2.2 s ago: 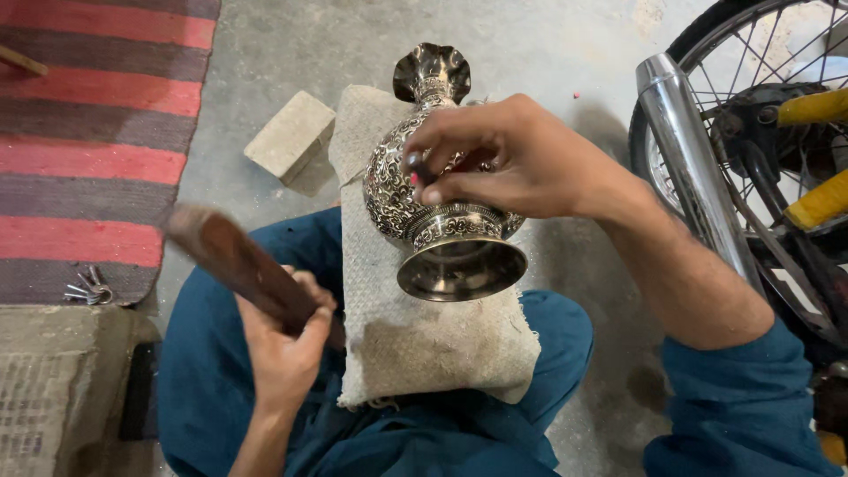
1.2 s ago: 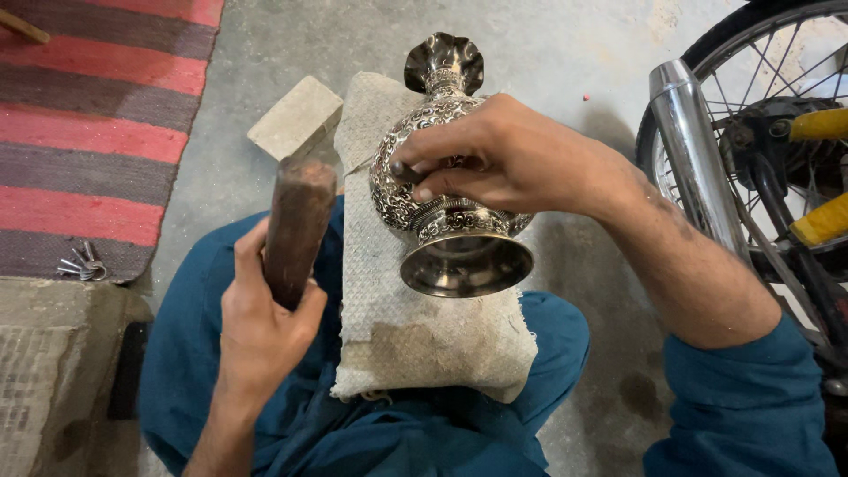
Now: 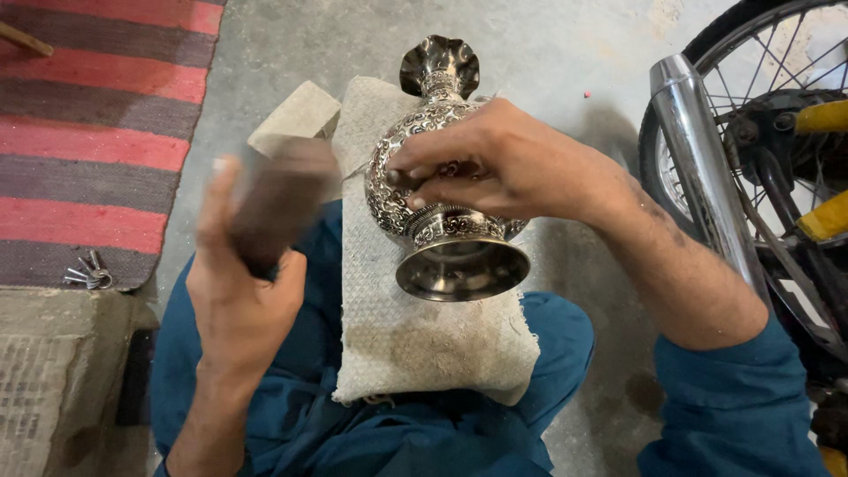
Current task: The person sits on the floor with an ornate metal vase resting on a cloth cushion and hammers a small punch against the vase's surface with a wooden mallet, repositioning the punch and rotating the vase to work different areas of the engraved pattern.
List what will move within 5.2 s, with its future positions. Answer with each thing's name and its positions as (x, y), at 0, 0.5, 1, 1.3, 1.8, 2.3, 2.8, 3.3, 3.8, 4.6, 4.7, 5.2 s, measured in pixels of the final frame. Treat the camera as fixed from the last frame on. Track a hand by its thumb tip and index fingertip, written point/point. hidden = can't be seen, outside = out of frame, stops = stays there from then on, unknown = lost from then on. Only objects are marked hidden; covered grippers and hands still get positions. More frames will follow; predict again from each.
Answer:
dark wooden mallet stick: (265, 228) (271, 223) (300, 207) (280, 210) (276, 196) (305, 189) (300, 183) (298, 172) (327, 180) (320, 162) (322, 171) (338, 160)
small metal punch with red tip: (400, 179) (405, 175) (413, 173) (418, 172) (425, 169) (433, 171) (442, 174) (454, 165) (457, 179) (475, 164) (471, 175) (470, 182)
left hand: (292, 246)/(247, 164) (288, 239)/(256, 162) (289, 235)/(257, 152) (296, 229)/(265, 147) (297, 219)/(270, 134) (289, 218)/(279, 123) (290, 215)/(291, 119) (293, 204)/(298, 107) (307, 198)/(334, 106) (299, 193)/(334, 89) (304, 180)/(347, 88) (313, 182)/(369, 79)
right hand: (418, 198)/(399, 177) (423, 198)/(403, 171) (430, 194)/(405, 170) (436, 193)/(408, 164) (441, 192)/(418, 168) (448, 194)/(431, 171) (454, 192)/(438, 168) (465, 187)/(444, 161) (469, 187)/(454, 165) (477, 189)/(464, 165) (480, 191)/(467, 168) (482, 192)/(473, 171)

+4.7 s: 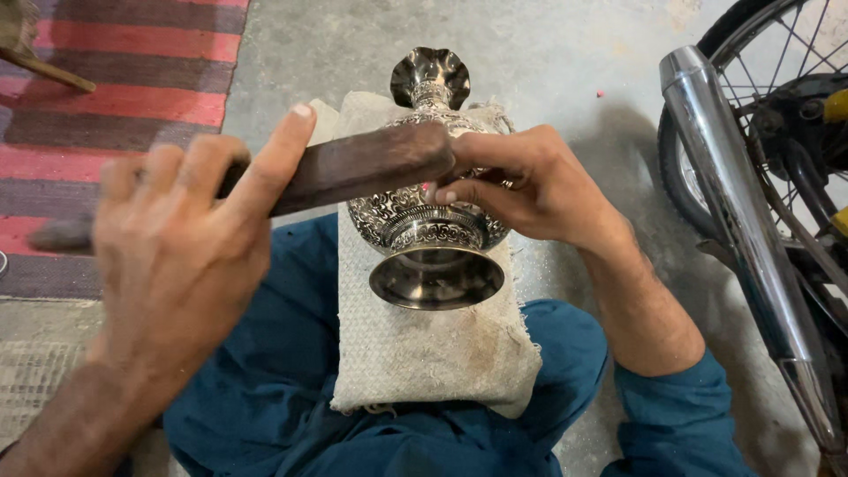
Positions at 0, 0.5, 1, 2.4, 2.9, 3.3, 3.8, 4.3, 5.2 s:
dark wooden mallet stick: (272, 186) (289, 174) (301, 153) (294, 166) (337, 162) (318, 159) (366, 150) (350, 150) (372, 135)
small metal punch with red tip: (436, 183) (438, 190) (453, 180) (454, 192) (457, 194) (460, 196) (465, 194) hidden hidden
left hand: (263, 195)/(281, 106) (271, 196)/(301, 96) (279, 188)/(309, 85) (288, 177)/(356, 90) (305, 173)/(376, 91) (303, 157)/(384, 89) (325, 164)/(400, 86) (345, 148)/(418, 97) (350, 137)/(437, 95)
right hand: (445, 198)/(431, 176) (451, 199)/(440, 179) (455, 202)/(443, 178) (469, 203)/(460, 184) (473, 203)/(464, 187) (478, 202)/(472, 186) (481, 206)/(476, 186) (487, 211)/(483, 196) (494, 212)/(492, 194)

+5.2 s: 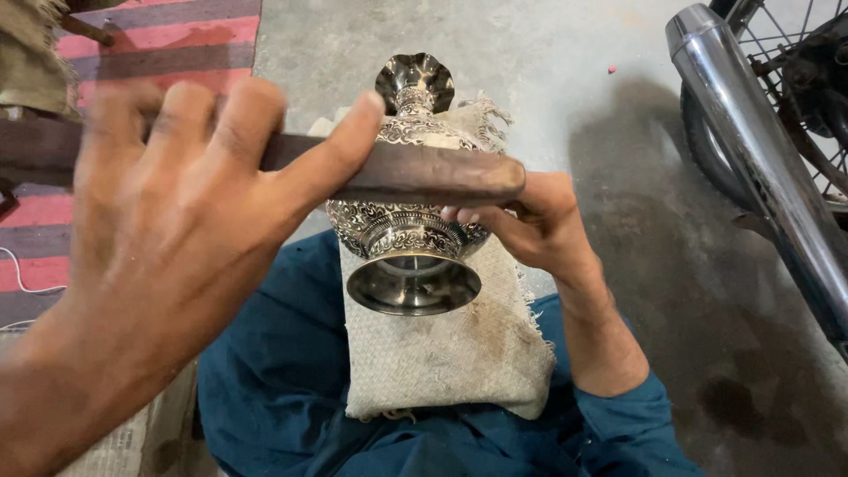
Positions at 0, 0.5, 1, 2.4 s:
ornate engraved metal vase: (409, 203) (409, 203) (420, 189) (400, 186)
dark wooden mallet stick: (258, 162) (238, 206) (302, 367) (291, 339)
small metal punch with red tip: hidden (561, 178) hidden (543, 186)
left hand: (286, 160)/(362, 107) (243, 259)/(239, 184) (345, 315)/(322, 260) (375, 234)/(314, 146)
right hand: (466, 212)/(460, 194) (549, 184)/(552, 175) (462, 302)/(457, 288) (548, 194)/(540, 174)

